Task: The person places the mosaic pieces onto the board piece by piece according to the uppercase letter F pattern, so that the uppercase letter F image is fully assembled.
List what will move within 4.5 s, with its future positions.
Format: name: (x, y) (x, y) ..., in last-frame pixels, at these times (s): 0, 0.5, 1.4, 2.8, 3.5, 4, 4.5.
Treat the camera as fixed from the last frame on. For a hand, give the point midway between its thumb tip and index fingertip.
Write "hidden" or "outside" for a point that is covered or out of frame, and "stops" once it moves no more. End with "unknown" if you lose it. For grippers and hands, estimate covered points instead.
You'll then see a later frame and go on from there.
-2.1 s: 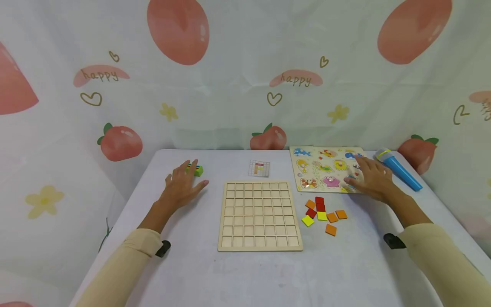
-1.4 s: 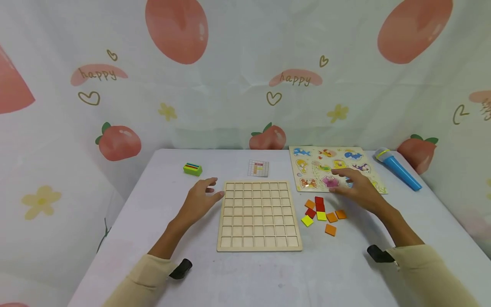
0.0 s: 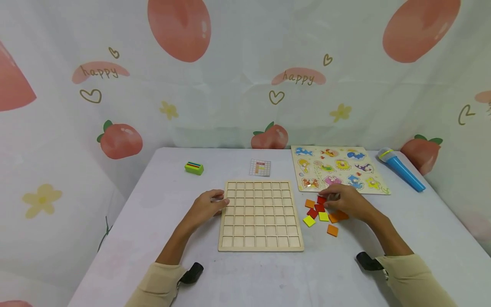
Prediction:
red square mosaic tile: (321, 200) (321, 198) (298, 193) (260, 194) (251, 194) stops
right hand: (320, 202) (320, 200) (297, 195) (258, 195) (247, 195) stops

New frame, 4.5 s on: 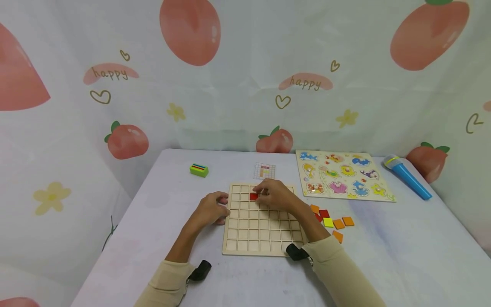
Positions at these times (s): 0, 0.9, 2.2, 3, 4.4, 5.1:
red square mosaic tile: (324, 213) (324, 213) (324, 213) (324, 213) (322, 210) (318, 205)
right hand: (252, 197) (274, 201) (309, 204) (324, 211) (321, 215) (317, 208)

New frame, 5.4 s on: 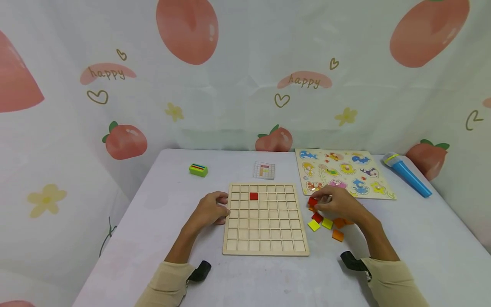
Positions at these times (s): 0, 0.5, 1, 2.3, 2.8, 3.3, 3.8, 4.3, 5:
red square mosaic tile: (313, 201) (301, 199) (288, 197) (266, 195) stops
right hand: (311, 205) (300, 201) (287, 200) (265, 198) (261, 197) (262, 196) (271, 194) (286, 197) (306, 206)

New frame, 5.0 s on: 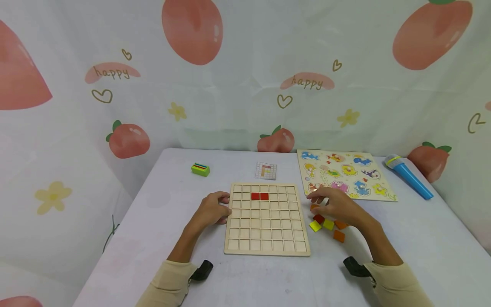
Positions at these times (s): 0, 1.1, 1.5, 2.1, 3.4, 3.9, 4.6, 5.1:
red square mosaic tile: (319, 219) (319, 219) (319, 219) (319, 217) (317, 212) (307, 207) (289, 200) (280, 198)
right hand: (308, 207) (316, 219) (314, 218) (314, 220) (315, 216) (305, 210) (286, 203) (278, 200)

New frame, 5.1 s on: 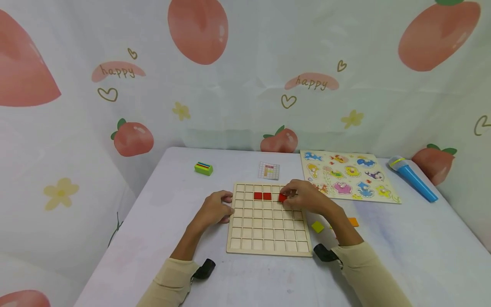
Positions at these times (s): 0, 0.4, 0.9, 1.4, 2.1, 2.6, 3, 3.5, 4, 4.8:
right hand: (281, 200) (278, 199) (275, 198) (275, 197) (282, 197) (296, 200) (305, 203) (309, 206) (310, 208) (312, 210)

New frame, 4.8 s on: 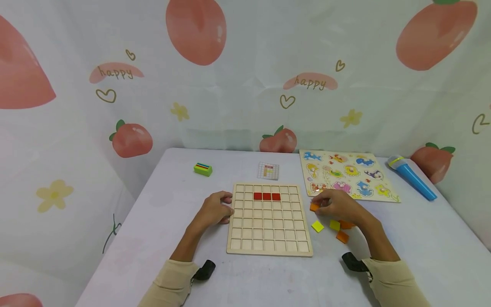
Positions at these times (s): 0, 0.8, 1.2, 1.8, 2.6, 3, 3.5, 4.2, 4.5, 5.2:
orange square mosaic tile: (315, 207) (301, 203) (292, 201) (277, 201) (262, 204) (259, 204) stops
right hand: (312, 209) (299, 205) (289, 204) (272, 204) (260, 207) (254, 206) (255, 205) (261, 205) (273, 208) (302, 212)

